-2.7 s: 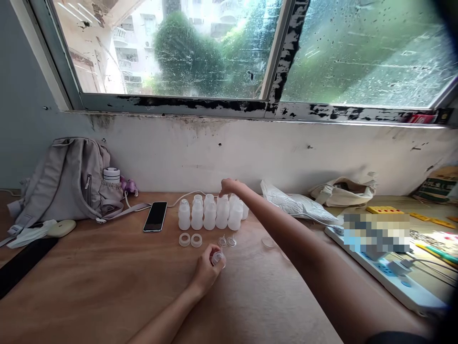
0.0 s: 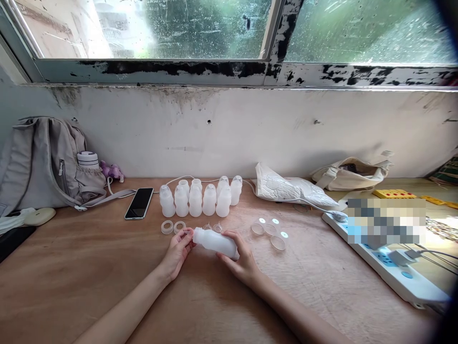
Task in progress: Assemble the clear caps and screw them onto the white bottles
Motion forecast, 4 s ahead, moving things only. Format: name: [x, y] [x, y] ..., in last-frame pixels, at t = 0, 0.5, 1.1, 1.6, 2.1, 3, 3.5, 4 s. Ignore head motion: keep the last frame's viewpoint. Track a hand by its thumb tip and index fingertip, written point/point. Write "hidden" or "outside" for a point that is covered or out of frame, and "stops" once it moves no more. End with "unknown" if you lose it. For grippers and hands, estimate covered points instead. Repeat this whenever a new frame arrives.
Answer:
left hand: [192, 231]/[193, 231] [190, 229]/[190, 230] [193, 238]/[193, 230] [194, 236]/[191, 224] [198, 242]/[193, 224] [197, 244]/[193, 223] [190, 231]/[193, 223] [198, 239]/[198, 225]

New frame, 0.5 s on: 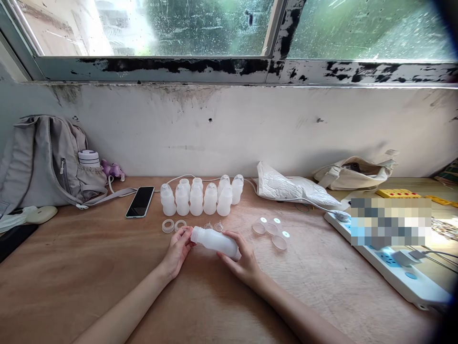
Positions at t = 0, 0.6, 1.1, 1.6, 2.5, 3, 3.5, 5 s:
left hand: [191, 228]/[191, 230] [194, 237]/[193, 229] [195, 235]/[192, 223] [199, 241]/[194, 223] [198, 243]/[194, 222] [191, 230]/[193, 222] [199, 238]/[199, 224] [199, 236]/[202, 229]

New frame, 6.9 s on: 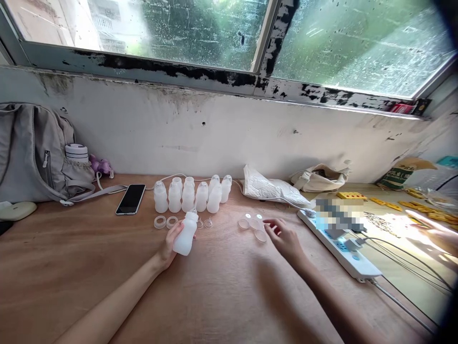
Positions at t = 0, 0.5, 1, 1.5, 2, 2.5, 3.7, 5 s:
white baby bottle: [185, 237] [187, 239] [192, 240] [193, 242] [192, 244] [192, 244] [195, 263] [196, 248]
screw collar with clear nipple: [191, 217] [194, 220] [204, 225] [208, 232] [209, 234] [210, 235] [215, 260] [211, 240]
clear dome cap: [261, 233] [247, 229] [221, 225] [220, 228] [217, 232] [216, 233] [222, 259] [216, 237]
left hand: [184, 223]/[191, 220] [192, 233]/[190, 220] [196, 236]/[195, 224] [196, 236]/[198, 231] [196, 236]/[198, 231] [197, 237]/[199, 233] [192, 245]/[196, 256] [193, 241]/[191, 235]
right hand: [264, 225]/[262, 224] [240, 226]/[241, 225] [227, 221]/[226, 219] [227, 222]/[225, 220] [222, 225]/[222, 226] [221, 226]/[222, 232] [217, 243]/[212, 252] [221, 231]/[218, 233]

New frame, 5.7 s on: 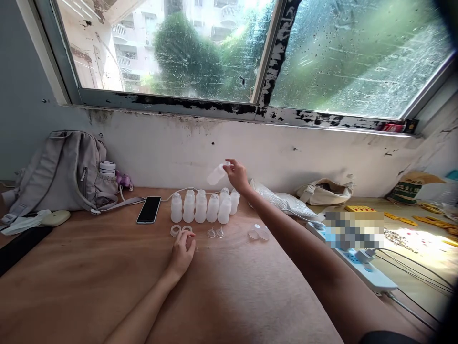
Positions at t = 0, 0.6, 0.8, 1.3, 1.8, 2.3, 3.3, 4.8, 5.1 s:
white baby bottle: [216, 175] [214, 195] [224, 195] stops
screw collar with clear nipple: [224, 168] [225, 179] [225, 182] [226, 190] stops
clear dome cap: [227, 165] [227, 177] [227, 180] [226, 189] stops
translucent screw ring: [187, 229] [187, 229] [187, 229] [190, 238] [204, 240] [215, 237] [218, 239] [216, 243] [216, 243]
left hand: [193, 241]/[196, 238] [191, 243]/[192, 229] [192, 243]/[192, 228] [194, 245]/[194, 239] [208, 243]/[208, 230] [219, 242]/[214, 232] [221, 242]/[219, 232] [218, 237]/[215, 239] [218, 237]/[217, 238]
right hand: [225, 166]/[224, 160] [213, 193]/[212, 189] [213, 187]/[211, 182] [226, 232]/[222, 225] [228, 236]/[226, 230] [224, 241]/[218, 231] [223, 236]/[220, 234] stops

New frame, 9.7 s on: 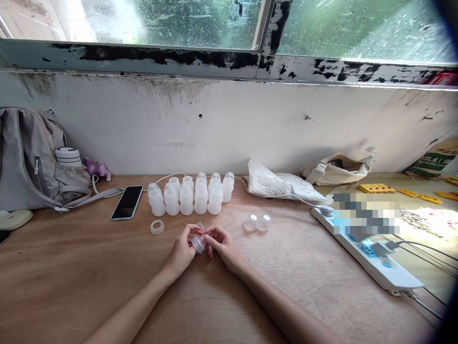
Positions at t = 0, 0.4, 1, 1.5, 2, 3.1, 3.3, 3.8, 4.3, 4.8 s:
white baby bottle: [187, 181] [187, 181] [187, 181] [187, 181] [187, 182] [189, 211] [190, 243] [196, 244] [192, 239] [192, 242]
translucent screw ring: [198, 244] [200, 238] [199, 239] [207, 232] [209, 239] [210, 238] [209, 237] [209, 235] [212, 226] [208, 231]
clear silicone nipple: [200, 242] [202, 238] [204, 238] [211, 231] [213, 236] [213, 236] [213, 235] [213, 234] [216, 225] [213, 227]
left hand: [205, 241]/[201, 231] [197, 235]/[201, 231] [206, 243]/[201, 234] [194, 225]/[197, 219] [192, 180]/[186, 177] [192, 210]/[196, 195] [193, 240]/[197, 227] [206, 257]/[198, 232] [197, 244]/[195, 232] [198, 246]/[196, 233]
right hand: [206, 235]/[205, 234] [208, 233]/[207, 234] [209, 232]/[211, 235] [217, 224]/[217, 230] [217, 224]/[218, 233] [216, 225]/[217, 233] [217, 225]/[218, 232] [217, 225]/[218, 232] [223, 219]/[220, 220] [218, 221]/[216, 221]

